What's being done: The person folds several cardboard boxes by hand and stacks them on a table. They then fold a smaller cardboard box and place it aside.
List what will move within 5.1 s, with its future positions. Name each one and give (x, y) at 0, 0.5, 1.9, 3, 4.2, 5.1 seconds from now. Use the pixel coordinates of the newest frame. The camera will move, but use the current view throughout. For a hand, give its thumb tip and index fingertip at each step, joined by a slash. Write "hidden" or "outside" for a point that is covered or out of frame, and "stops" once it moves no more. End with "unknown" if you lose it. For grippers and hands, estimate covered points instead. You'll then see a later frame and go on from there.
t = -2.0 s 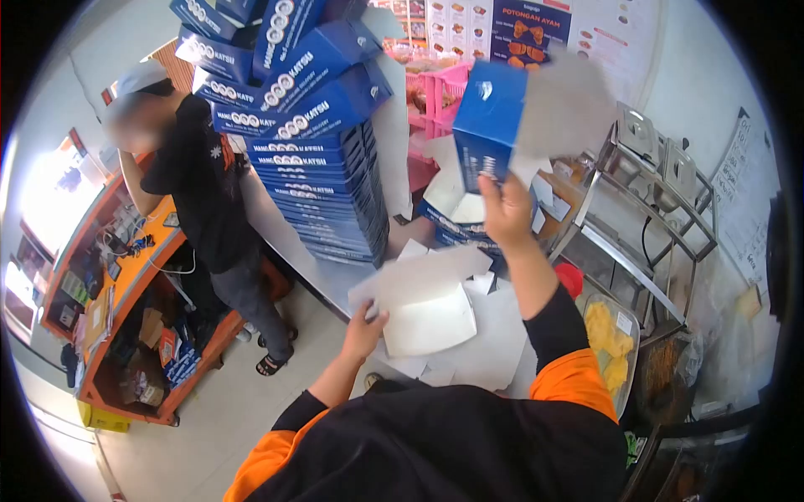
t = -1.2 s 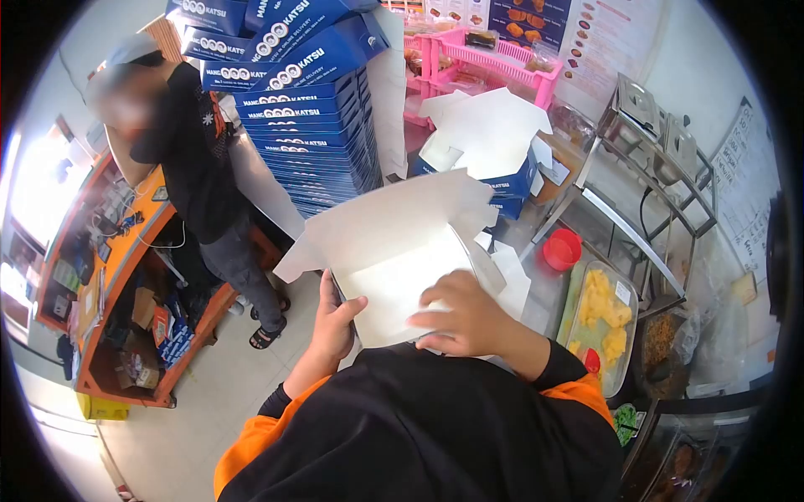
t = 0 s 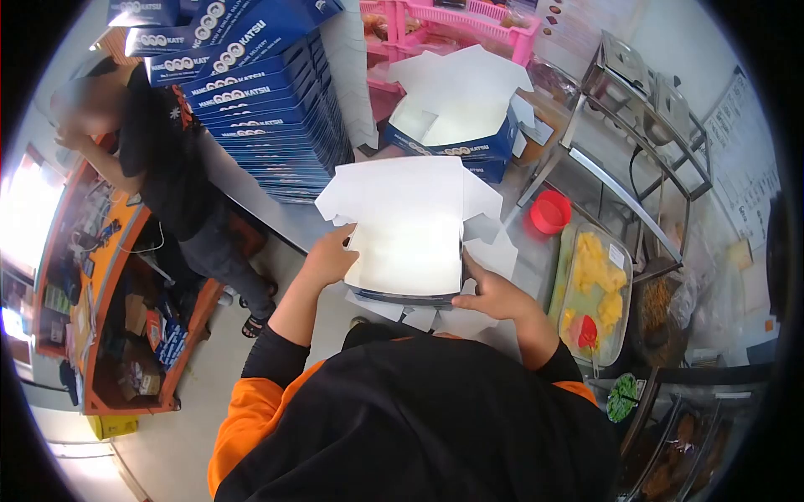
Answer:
blue and white cardboard box: (455, 113) (455, 113) (454, 112) (400, 239) (403, 251) (398, 250)
blue and white cardboard box: (465, 167) (465, 167) (465, 167) (465, 167) (465, 167) (448, 118)
left hand: (355, 254)/(354, 225) (347, 257)/(353, 227) (357, 272)/(364, 241) (352, 255)/(351, 227) (351, 236)/(344, 238) (354, 276)/(354, 260)
right hand: (452, 295)/(463, 246) (444, 311)/(453, 284) (493, 125)/(518, 129) (457, 297)/(463, 254) (445, 287)/(451, 252) (461, 128)/(473, 125)

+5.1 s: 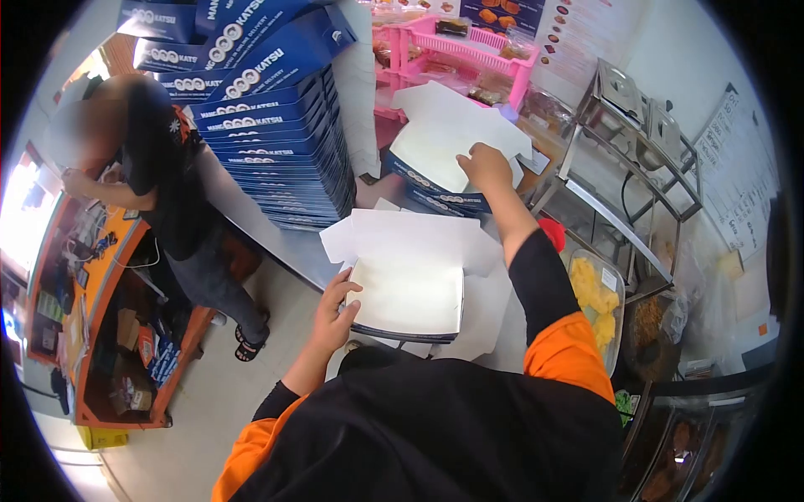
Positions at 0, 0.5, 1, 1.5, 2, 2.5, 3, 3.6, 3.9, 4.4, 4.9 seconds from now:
blue and white cardboard box: (402, 340) (402, 340) (402, 340) (402, 340) (402, 340) (402, 340) (402, 340) (396, 348) (412, 311) (412, 297) (405, 311)
blue and white cardboard box: (450, 151) (452, 151) (491, 86) (432, 253) (409, 255) (403, 268) (402, 273) (399, 288) (411, 257) (408, 231) (404, 235)
blue and white cardboard box: hidden hidden (472, 181) (472, 181) (472, 181) (472, 181) (472, 181) (472, 181) (472, 181) (472, 181) (482, 149)
left hand: (359, 306)/(359, 290) (363, 310)/(358, 296) (349, 301)/(333, 273) (367, 242)/(348, 218) (330, 258)/(340, 268) (338, 276)/(345, 247) (341, 278)/(346, 249) (347, 285)/(347, 261) (365, 276)/(358, 241) (360, 249)/(361, 234) (377, 294)/(364, 288)
right hand: (463, 161)/(473, 157) (457, 190)/(467, 188) (521, 139)/(519, 127) (518, 291)/(524, 226) (479, 286)/(477, 258) (456, 325)/(456, 300) (450, 334)/(457, 320) (451, 318)/(453, 284) (457, 275)/(464, 237) (468, 240)/(468, 216) (507, 172)/(508, 175)

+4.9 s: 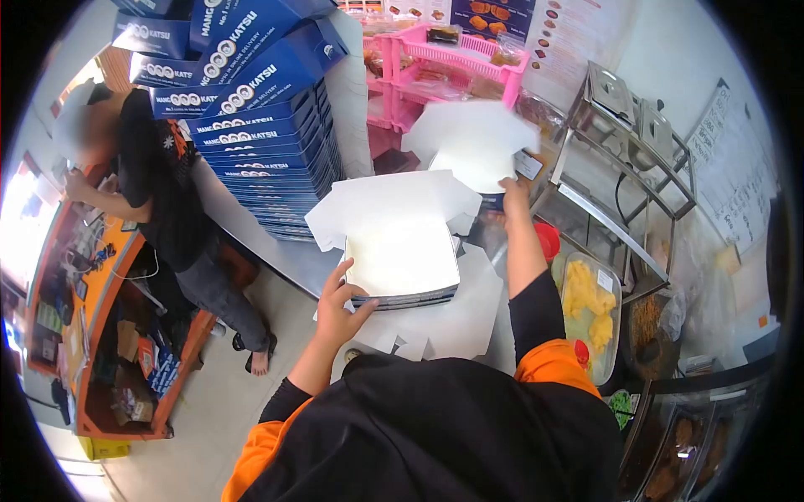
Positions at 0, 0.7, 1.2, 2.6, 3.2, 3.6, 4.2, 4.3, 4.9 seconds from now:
blue and white cardboard box: (474, 158) (398, 239) (399, 248) (395, 262) (395, 262) (395, 262) hidden hidden hidden
blue and white cardboard box: hidden (477, 168) (477, 168) (462, 171) (498, 141) (426, 236) (391, 270) (393, 271) (398, 281)
left hand: (374, 303)/(361, 297) (358, 246)/(353, 245) (333, 255)/(342, 226) (351, 260)/(345, 239) (336, 298)/(340, 263) (345, 264)/(347, 254) (327, 279)/(333, 245) (324, 280)/(333, 246) (328, 290)/(336, 255)
right hand: (500, 179)/(501, 181) (460, 244)/(452, 244) (452, 296)/(458, 293) (468, 213)/(475, 220) (523, 193)/(507, 185) (487, 235)/(483, 231) (455, 322)/(455, 292) (455, 323)/(454, 307) (447, 318)/(447, 280)

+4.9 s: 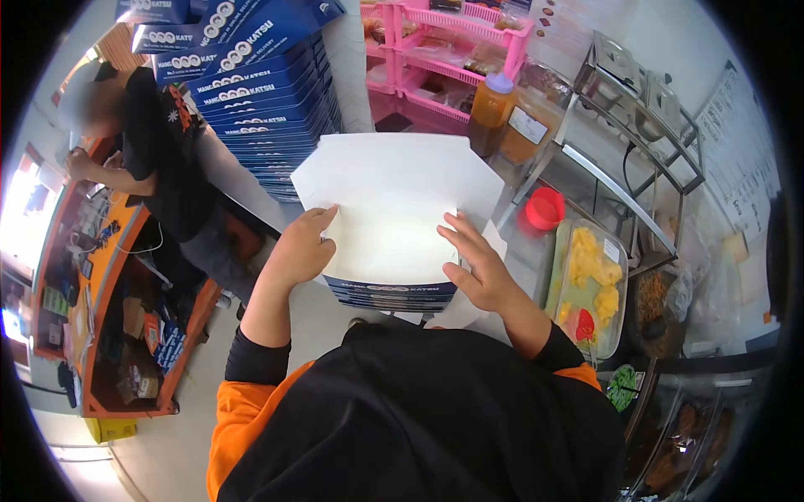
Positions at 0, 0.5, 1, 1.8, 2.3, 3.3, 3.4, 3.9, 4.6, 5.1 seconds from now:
blue and white cardboard box: (393, 228) (390, 233) (404, 195) (393, 193) (393, 193) (393, 193) (393, 193) (393, 193) hidden hidden
blue and white cardboard box: hidden hidden hidden hidden hidden (519, 154) (521, 148) (439, 170) (401, 179) (399, 181)
left hand: (324, 241)/(333, 207) (332, 241)/(335, 213) (361, 227)/(351, 191) (250, 237)/(261, 212) (238, 237)/(244, 215) (126, 326)/(105, 292) (138, 330)/(121, 291) (150, 386)/(148, 341) (344, 186)/(344, 192) (333, 193)/(339, 172)
right hand: (445, 269)/(445, 230) (448, 272)/(452, 231) (469, 244)/(469, 210) unknown

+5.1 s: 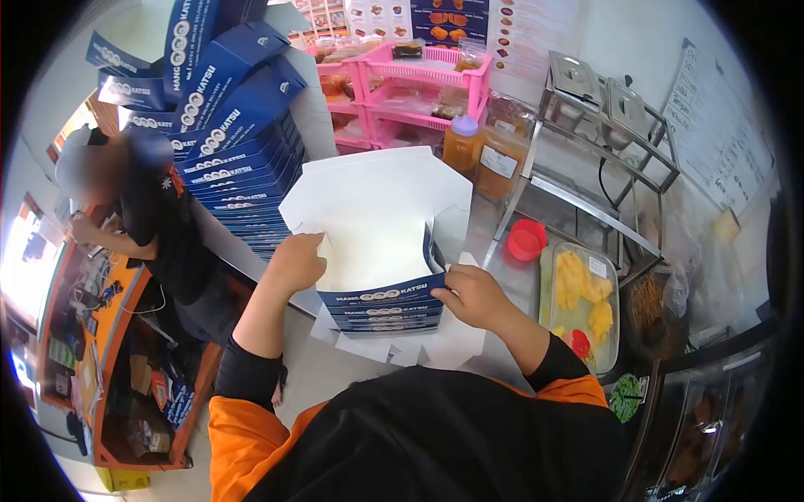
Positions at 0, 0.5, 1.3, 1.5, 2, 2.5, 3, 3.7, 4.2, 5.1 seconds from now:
blue and white cardboard box: (377, 241) (377, 254) (372, 264) (372, 264) (372, 264) (372, 264) hidden hidden hidden hidden
blue and white cardboard box: (123, 50) (123, 50) (123, 50) (153, 22) hidden (407, 187) (375, 231) (366, 247) (371, 256) (355, 266)
left hand: (317, 259)/(321, 239) (317, 271)/(319, 248) (101, 108)/(97, 116) unknown
right hand: (438, 297)/(442, 284) (428, 278)/(426, 244) (442, 293)/(433, 247) (464, 284)/(457, 245) (497, 302)/(499, 250) (486, 264)/(492, 198) (441, 239)/(433, 237) (425, 304)/(438, 302) (420, 289)/(416, 260) (432, 312)/(429, 270)

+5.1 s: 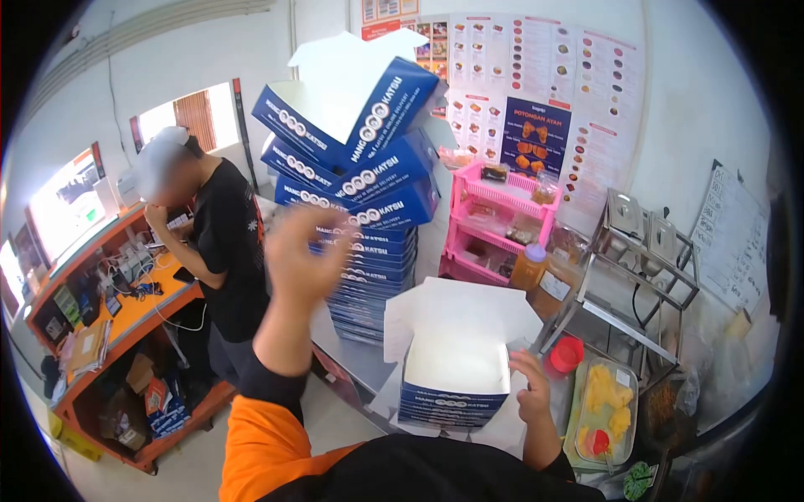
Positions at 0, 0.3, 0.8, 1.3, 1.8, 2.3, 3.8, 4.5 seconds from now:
blue and white cardboard box: (320, 107) (324, 104) (267, 40) (510, 311) (455, 326) (446, 335) (479, 334) (479, 330)
left hand: (350, 230)/(340, 216) (279, 77)/(264, 87) (175, 56)/(184, 27) (455, 335)/(444, 309) (404, 348)/(403, 326) (393, 341)/(403, 316) (449, 358)/(448, 330) (450, 346)/(446, 325)
right hand: (517, 393)/(511, 364) (538, 390)/(532, 366) (519, 377)/(551, 341) (567, 346)/(544, 335) (510, 377)/(508, 357) (496, 386)/(501, 384) (523, 357)/(516, 334) (520, 354)/(517, 329)

